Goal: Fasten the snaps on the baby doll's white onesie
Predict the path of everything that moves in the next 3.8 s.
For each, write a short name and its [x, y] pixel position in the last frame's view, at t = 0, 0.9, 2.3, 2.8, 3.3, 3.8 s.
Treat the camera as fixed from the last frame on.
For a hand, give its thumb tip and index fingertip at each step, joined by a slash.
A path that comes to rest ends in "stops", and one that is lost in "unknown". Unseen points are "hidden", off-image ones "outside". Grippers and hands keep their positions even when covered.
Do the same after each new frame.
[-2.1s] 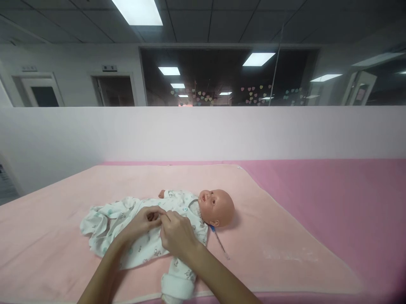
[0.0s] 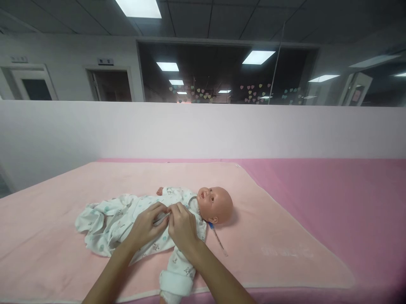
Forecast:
left hand: [167, 216]/[169, 215] [166, 213]/[168, 215] [164, 213]/[166, 210] [164, 215]/[164, 215] [152, 227]/[156, 215] [148, 223]/[155, 215]
right hand: [174, 215]/[168, 213] [173, 214]/[169, 213] [170, 216]/[166, 214] [166, 220]/[166, 217] [167, 221]/[160, 216] [156, 217]/[156, 216]

